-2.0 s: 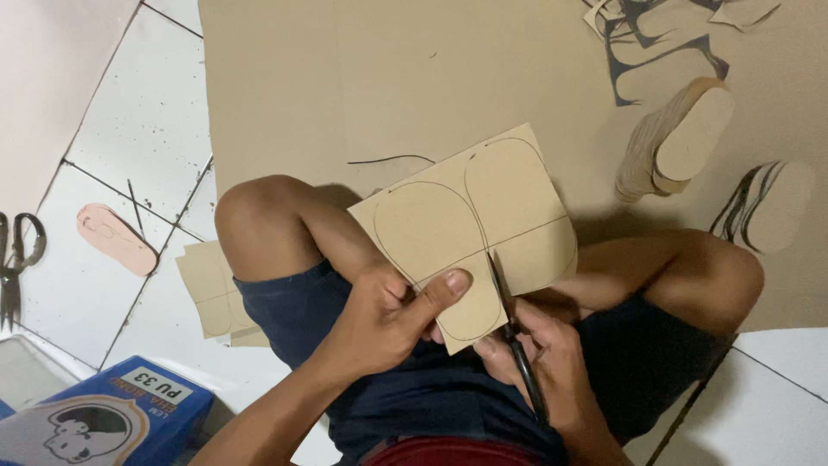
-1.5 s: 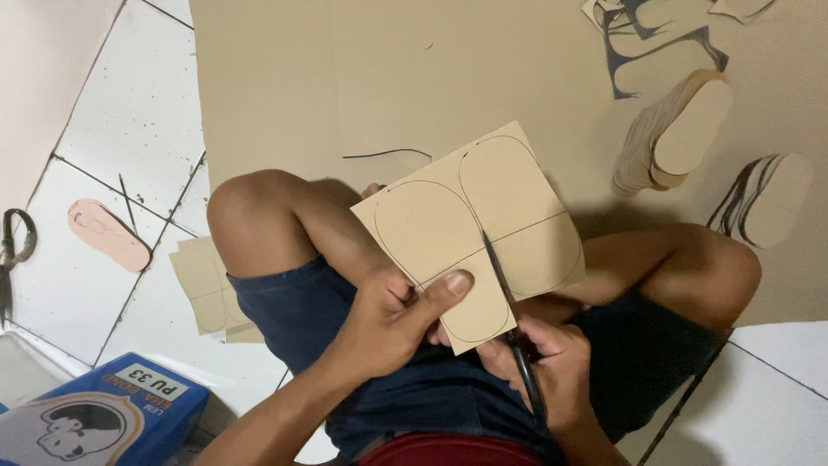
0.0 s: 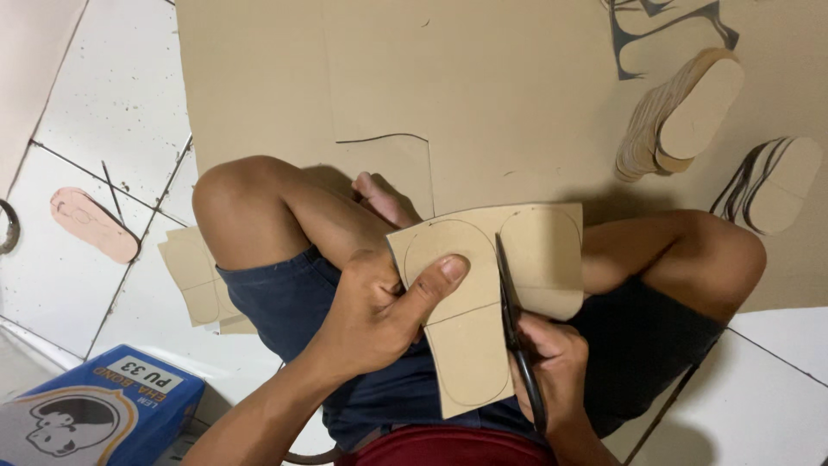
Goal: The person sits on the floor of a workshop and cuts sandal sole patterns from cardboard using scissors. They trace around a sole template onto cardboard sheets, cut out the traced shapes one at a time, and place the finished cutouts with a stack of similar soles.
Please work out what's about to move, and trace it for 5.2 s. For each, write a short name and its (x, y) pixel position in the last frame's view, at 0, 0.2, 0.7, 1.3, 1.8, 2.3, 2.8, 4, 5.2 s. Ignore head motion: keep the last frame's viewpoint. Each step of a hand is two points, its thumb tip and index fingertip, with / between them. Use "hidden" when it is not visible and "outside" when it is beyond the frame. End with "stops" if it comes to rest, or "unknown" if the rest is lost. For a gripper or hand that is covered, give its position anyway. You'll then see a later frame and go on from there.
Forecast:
tan cardboard sole with grey back: (461, 311) (469, 324) (452, 331) (457, 336) (440, 352) (403, 330) (416, 300) (415, 277) (440, 254)
cardboard sheet with traced sole outline: (541, 259) (555, 261) (548, 278) (549, 272) (545, 288) hidden hidden hidden hidden
left hand: (454, 268)/(466, 272) (466, 276)/(484, 257) (469, 283)/(478, 298) (472, 287)/(483, 302) (470, 307)/(484, 308) (465, 297)/(450, 300) (464, 286)/(480, 274) (464, 286)/(465, 268) (448, 256)/(457, 266)
right hand: (491, 336)/(491, 311) (498, 336)/(494, 309) (489, 339)/(483, 317) (488, 347)/(482, 315) (482, 357)/(483, 339) (487, 370)/(489, 355) (501, 360)/(479, 315) (512, 370)/(496, 342) (494, 389)/(483, 351)

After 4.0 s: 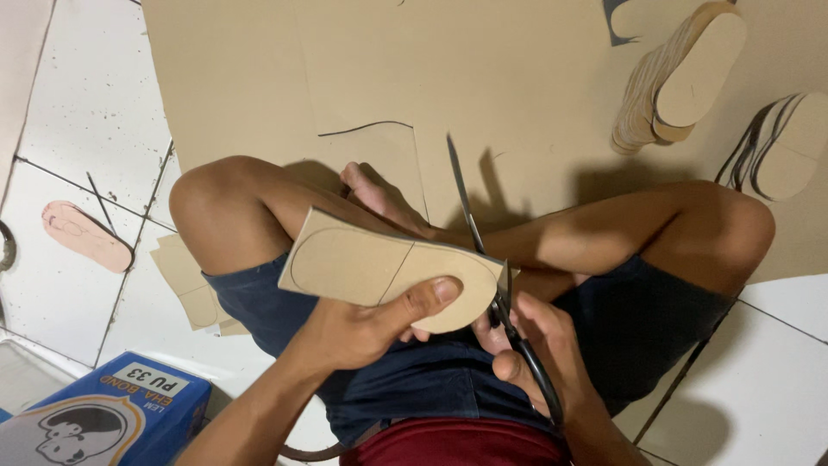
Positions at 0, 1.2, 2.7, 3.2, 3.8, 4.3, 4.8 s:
black scissors: (505, 317) (501, 337) (511, 310) (522, 347) (514, 331) (508, 331) (508, 321)
tan cardboard sole with grey back: (393, 274) (417, 249) (476, 326) (474, 343) (452, 353) (425, 354) (400, 286)
cardboard sheet with traced sole outline: hidden hidden (459, 223) (468, 234) (475, 233) (476, 235) (485, 225)
left hand: (443, 282)/(446, 262) (423, 252)/(437, 261) (458, 286)/(478, 276) (462, 297)/(484, 288) (459, 296)/(481, 301) (446, 304)/(461, 313) (468, 272)/(467, 238)
right hand: (500, 365)/(489, 333) (484, 384)/(477, 342) (500, 333)/(494, 321) (494, 347)/(490, 315) (494, 353)/(485, 328) (487, 360)/(487, 338) (486, 351)/(482, 315)

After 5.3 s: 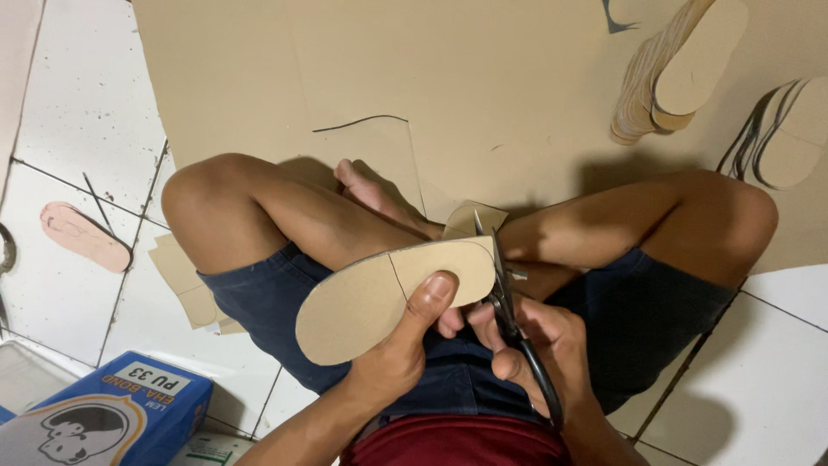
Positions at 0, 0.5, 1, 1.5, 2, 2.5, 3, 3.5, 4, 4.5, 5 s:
black scissors: (507, 321) (505, 322) (506, 327) (501, 326) (556, 292) (534, 288) (536, 293) (568, 252) (567, 320) (613, 290) (642, 292)
tan cardboard sole with grey back: (393, 298) (389, 296) (384, 272) (390, 256) (482, 271) (482, 258) (483, 258) (481, 219) (584, 247) (578, 275) (529, 298)
cardboard sheet with traced sole outline: (474, 220) (469, 224) (467, 223) (464, 227) (463, 204) stops
left hand: (437, 276)/(455, 258) (441, 280)/(454, 279) (444, 284)/(427, 303) (431, 283)/(428, 277) (451, 244)/(451, 205) (470, 259)/(484, 245) (473, 257)/(487, 240) (475, 230)/(486, 211) (590, 239)/(591, 227) (597, 257)/(592, 260) (563, 277)/(552, 279)
right hand: (494, 361)/(475, 311) (498, 363)/(480, 321) (500, 369)/(486, 335) (488, 378)/(487, 343) (507, 318)/(522, 318) (508, 298)/(506, 282) (512, 287)/(507, 285) (544, 257)/(529, 252) (569, 271)/(539, 274) (592, 283)/(569, 276) (587, 336)/(656, 266)

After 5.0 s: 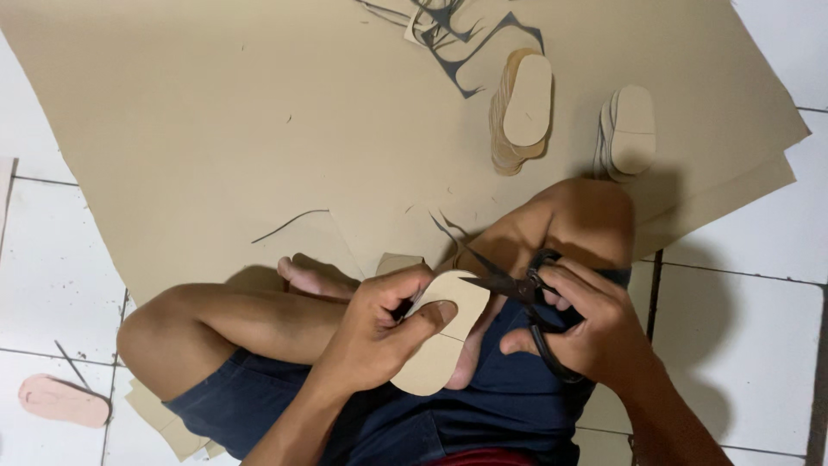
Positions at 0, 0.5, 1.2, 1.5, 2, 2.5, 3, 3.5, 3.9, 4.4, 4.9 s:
black scissors: (533, 298) (521, 305) (526, 317) (521, 284) (501, 301) (493, 287) (747, 201) (562, 251) (492, 285) (458, 341) (466, 365)
tan cardboard sole with grey back: (440, 333) (428, 333) (415, 338) (438, 301) (442, 283) (426, 277) (692, 149) (614, 128) stops
cardboard sheet with traced sole outline: (399, 264) (399, 264) (399, 264) hidden hidden hidden (396, 296) (376, 183) (405, 273) (384, 318) (400, 354)
left hand: (450, 308)/(446, 312) (438, 308)/(433, 313) (429, 310)/(427, 317) (430, 279)/(430, 284) (428, 295)/(430, 270) (415, 291)/(422, 265) (401, 258)/(386, 220) (350, 220)/(359, 215) (416, 301)/(421, 288) (350, 287)/(360, 267) (371, 315)/(381, 302)
right hand: (503, 350)/(537, 273) (495, 359)/(546, 316) (510, 359)/(526, 311) (494, 323)/(484, 294) (483, 284)/(453, 295) (496, 285)/(464, 304) (692, 188)/(679, 195) (530, 262)/(534, 247) (459, 312)/(469, 308) (431, 367)/(423, 344) (428, 349)/(418, 310)

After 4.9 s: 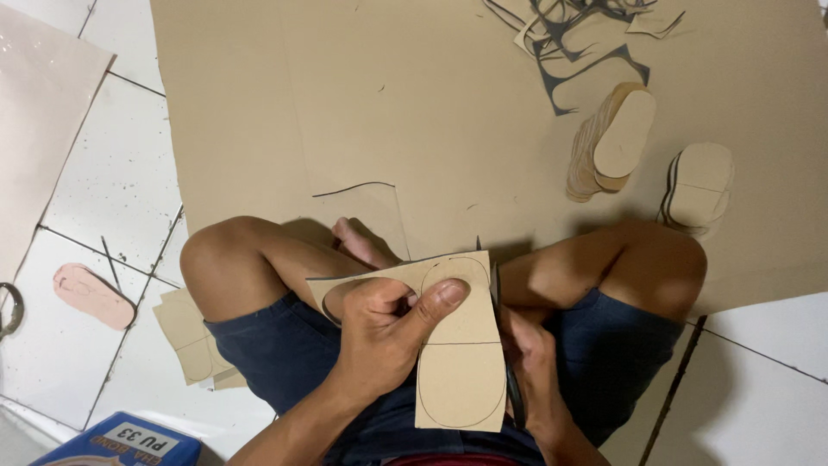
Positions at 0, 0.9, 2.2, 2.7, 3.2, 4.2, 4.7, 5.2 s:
black scissors: (510, 369) (497, 350) (498, 339) (499, 345) (500, 346) (491, 352) (491, 358) (496, 364)
cardboard sheet with traced sole outline: (458, 339) (436, 362) (403, 295) (395, 304) (397, 291) (398, 265) (412, 262) (430, 286)
left hand: (454, 292)/(461, 284) (453, 310)/(463, 308) (483, 318)/(470, 291) (441, 298)/(426, 261) (443, 294)/(451, 292) (440, 302)/(439, 301) (429, 272)/(441, 274) (444, 291)/(450, 296)
right hand: (475, 344)/(473, 304) (474, 369)/(470, 337) (478, 365)/(469, 334) (494, 369)/(463, 330) (494, 374)/(473, 347) (491, 391)/(468, 353) (478, 375)/(464, 350) (466, 379)/(466, 360)

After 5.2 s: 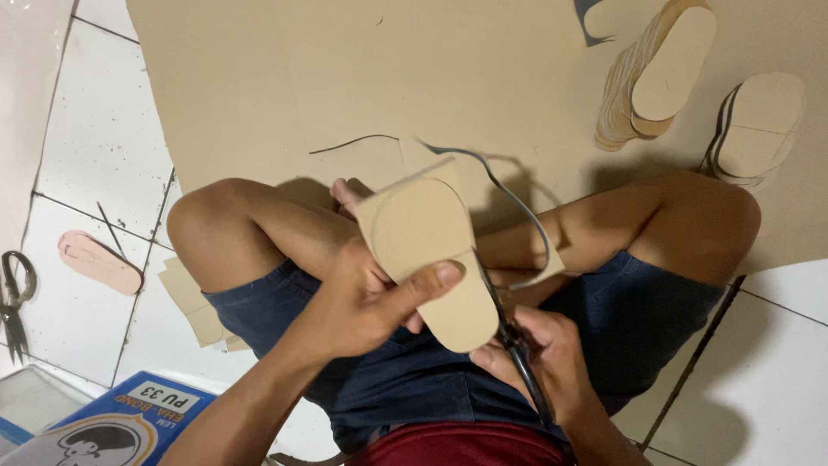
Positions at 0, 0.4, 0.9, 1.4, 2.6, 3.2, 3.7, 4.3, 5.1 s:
black scissors: (510, 337) (528, 361) (538, 391) (522, 353) (504, 331) (508, 325) (510, 328) (502, 326) (499, 336)
cardboard sheet with traced sole outline: (433, 261) (450, 279) (471, 315) (468, 335) (417, 328) (408, 301) (401, 288) (387, 273) (393, 273)
left hand: (449, 267)/(457, 269) (462, 273)/(477, 277) (459, 288)/(482, 267) (461, 297)/(479, 310) (427, 292)/(442, 287) (442, 279)/(451, 242) (443, 278)/(454, 259) (435, 280)/(440, 269) (429, 299)/(434, 286)
right hand: (477, 353)/(477, 331) (488, 355)/(490, 335) (496, 345)/(498, 346) (491, 348)/(490, 323) (484, 358)/(484, 342) (495, 356)/(473, 312) (497, 361)/(488, 332) (496, 369)/(483, 339) (488, 381)/(481, 350)

